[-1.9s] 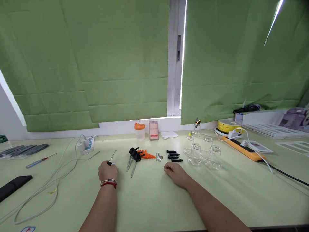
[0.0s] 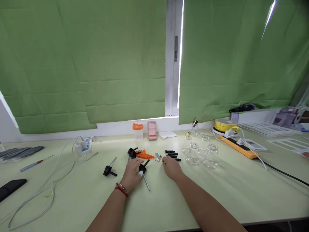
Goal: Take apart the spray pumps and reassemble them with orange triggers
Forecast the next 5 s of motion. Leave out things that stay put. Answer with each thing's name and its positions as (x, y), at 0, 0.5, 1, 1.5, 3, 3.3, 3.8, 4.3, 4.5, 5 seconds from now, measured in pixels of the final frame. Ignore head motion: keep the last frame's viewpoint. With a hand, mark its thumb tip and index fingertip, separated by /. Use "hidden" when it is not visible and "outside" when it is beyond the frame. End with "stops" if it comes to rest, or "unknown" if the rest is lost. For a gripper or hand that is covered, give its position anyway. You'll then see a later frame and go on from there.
black pump head with metal stem: (143, 170) (148, 173) (149, 171) (146, 169) (149, 172) stops
left hand: (139, 171)/(145, 162) (145, 176)/(149, 170) (147, 178)/(154, 168) (148, 173)/(148, 165) (151, 167)/(146, 175) stops
right hand: (165, 163)/(163, 163) (167, 169)/(167, 170) (168, 167)/(167, 168) (167, 167)/(165, 165) (165, 167)/(165, 165) (166, 168)/(165, 166) (166, 167)/(166, 168) stops

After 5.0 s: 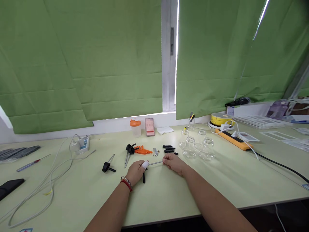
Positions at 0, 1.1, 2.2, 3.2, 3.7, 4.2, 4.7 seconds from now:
black pump head with metal stem: (146, 166) (146, 166) (146, 166) (146, 167) (143, 166) (115, 159) hidden
left hand: (148, 161)/(144, 169) (147, 161)/(144, 169) (147, 161)/(144, 170) (147, 161)/(144, 170) (147, 166)/(143, 166) (117, 160)/(113, 164) (126, 159)/(124, 158)

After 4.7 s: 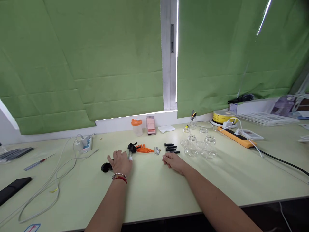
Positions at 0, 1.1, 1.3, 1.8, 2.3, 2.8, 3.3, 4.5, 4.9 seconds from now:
black pump head with metal stem: (133, 150) (139, 158) (141, 162) (145, 167) (144, 164) (145, 163) stops
left hand: (128, 157)/(126, 156) (134, 163)/(140, 157) (138, 167)/(143, 160) (145, 172)/(148, 167) (147, 168)/(144, 161) (148, 160)/(147, 164) stops
right hand: (163, 156)/(164, 162) (165, 156)/(163, 153) (164, 153)/(161, 152) (160, 149)/(161, 151) (163, 150)/(163, 152) (164, 155)/(166, 155) (163, 158)/(164, 157) (162, 156)/(164, 161) (162, 154)/(164, 162)

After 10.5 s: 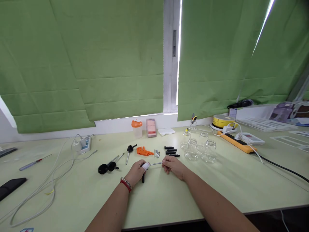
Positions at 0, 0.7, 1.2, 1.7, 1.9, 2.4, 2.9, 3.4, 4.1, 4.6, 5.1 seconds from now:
black pump head with metal stem: (104, 168) (104, 168) (104, 168) (96, 169) (94, 169) (96, 167) stops
black pump head with metal stem: (146, 166) (146, 166) (130, 157) (115, 160) (115, 160) (115, 163) stops
black pump head with metal stem: (130, 150) (130, 150) (130, 150) (130, 150) (130, 150) (130, 150) (136, 157) (140, 163) (142, 164) (148, 171) (148, 172)
left hand: (149, 163)/(147, 169) (149, 163)/(148, 169) (136, 156)/(131, 154) (118, 161)/(115, 162) (118, 160)/(114, 159) (136, 164)/(136, 165) (134, 164)/(141, 155) (139, 168)/(143, 162) (146, 166)/(146, 164) (148, 165)/(151, 168) (149, 165)/(152, 169)
right hand: (162, 161)/(164, 165) (162, 161)/(164, 166) (163, 157)/(164, 165) (162, 158)/(163, 166) (162, 158)/(163, 166) (163, 159)/(164, 165) (165, 154)/(159, 151) (162, 153)/(162, 157) (164, 164)/(163, 167) (166, 154)/(165, 156) (163, 158)/(161, 159)

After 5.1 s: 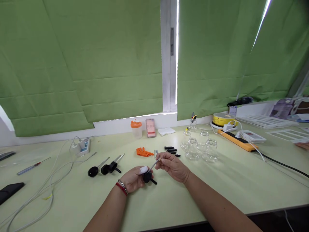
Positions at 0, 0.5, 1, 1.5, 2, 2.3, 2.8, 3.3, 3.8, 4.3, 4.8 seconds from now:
black pump head with metal stem: (148, 175) (147, 170) stops
left hand: (149, 166)/(152, 171) (154, 173)/(153, 169) (150, 166)/(147, 171) stops
right hand: (163, 160)/(160, 161) (164, 157)/(163, 158) (166, 156)/(167, 158) (164, 159)/(165, 159) (165, 161)/(165, 159) (165, 161)/(165, 160) (166, 163)/(166, 160) (165, 163)/(165, 161) (166, 163)/(166, 162) (165, 162)/(166, 163) (165, 162)/(167, 165)

